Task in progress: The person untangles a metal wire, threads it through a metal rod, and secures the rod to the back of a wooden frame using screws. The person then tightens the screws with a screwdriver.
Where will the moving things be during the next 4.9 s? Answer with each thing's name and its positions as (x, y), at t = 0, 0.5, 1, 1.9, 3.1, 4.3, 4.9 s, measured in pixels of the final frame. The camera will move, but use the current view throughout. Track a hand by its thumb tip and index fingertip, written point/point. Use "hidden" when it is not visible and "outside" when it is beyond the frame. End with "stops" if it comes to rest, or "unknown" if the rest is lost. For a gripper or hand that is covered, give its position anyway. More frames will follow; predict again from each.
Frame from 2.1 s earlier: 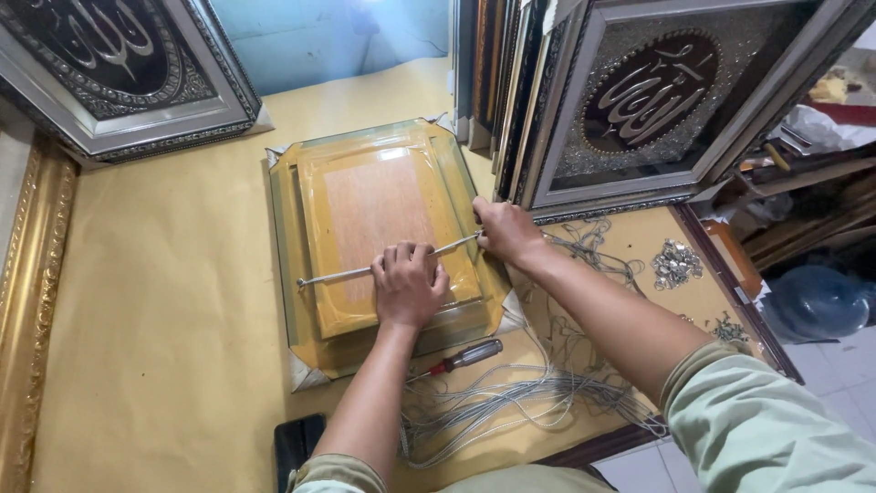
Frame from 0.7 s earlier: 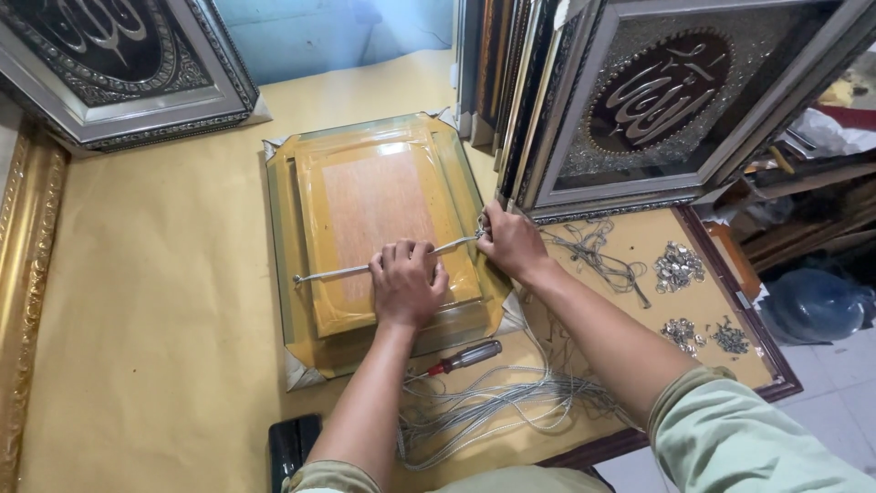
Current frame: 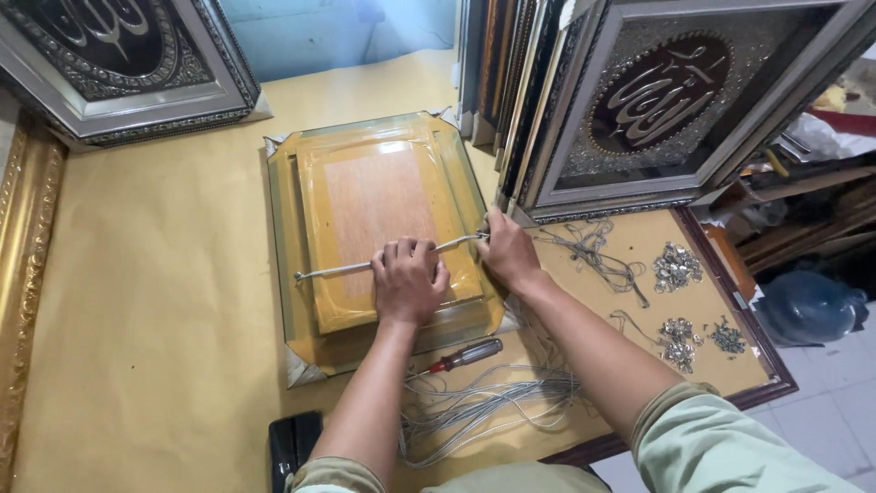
left hand: (440, 269)/(432, 251) (441, 270)/(433, 252) (441, 271)/(433, 252) (442, 271)/(434, 253) (442, 272)/(433, 254) (439, 267)/(433, 256) (440, 274)/(432, 271)

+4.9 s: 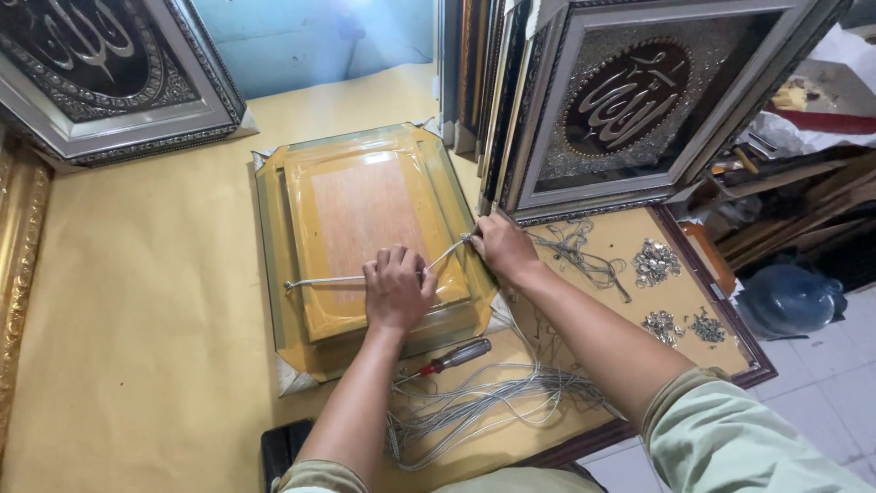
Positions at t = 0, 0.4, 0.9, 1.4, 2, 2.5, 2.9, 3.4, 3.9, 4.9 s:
silver-grey hanging cord: (389, 278) (390, 280) (388, 281) (385, 280) (387, 280) (387, 281) (387, 278) (391, 246) (394, 252) (409, 258)
left hand: (427, 276)/(419, 273) (436, 274)/(420, 274) (436, 282)/(427, 290) (443, 276)/(423, 284) (445, 275)/(425, 285) (444, 280)/(430, 296) (442, 270)/(431, 277) (448, 233)/(450, 232) (450, 232)/(451, 231) (471, 223)/(454, 222)
right hand: (471, 243)/(476, 239) (479, 226)/(488, 237) (475, 227)/(477, 237) (473, 220)/(467, 229) (479, 238)/(478, 222) (458, 230)/(459, 228) (454, 236)/(450, 226) (462, 232)/(455, 224) (461, 236)/(455, 236) (486, 243)/(469, 217)

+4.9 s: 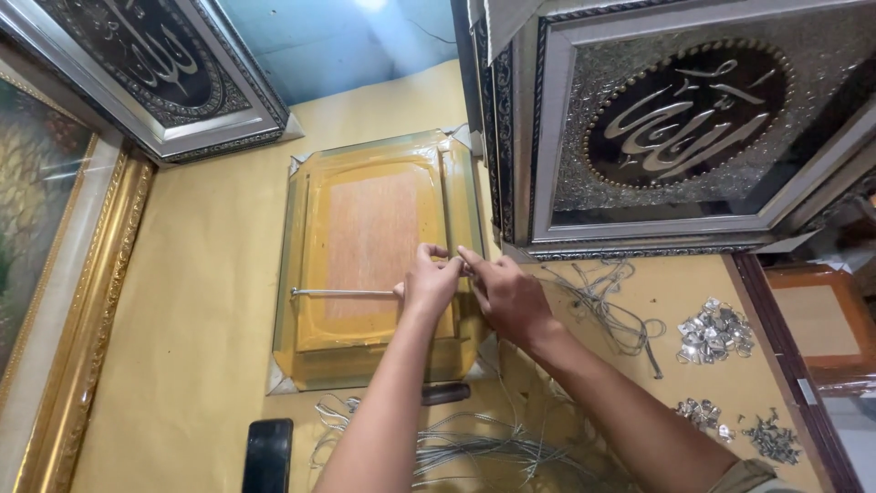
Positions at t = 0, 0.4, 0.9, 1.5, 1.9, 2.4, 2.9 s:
silver-grey hanging cord: (387, 293) (386, 295) (385, 292) (385, 290) (386, 293) (385, 294) (376, 314)
left hand: (460, 263)/(447, 257) (455, 267)/(447, 258) (461, 279)/(463, 268) (464, 280)/(464, 272) (466, 281)/(460, 275) (464, 288)/(456, 289) (407, 355)/(387, 317)
right hand: (479, 286)/(464, 254) (465, 271)/(465, 265) (471, 273)/(483, 276) (475, 282)/(480, 279) (471, 263)/(480, 265) (467, 264)/(477, 260) (400, 360)/(391, 309)

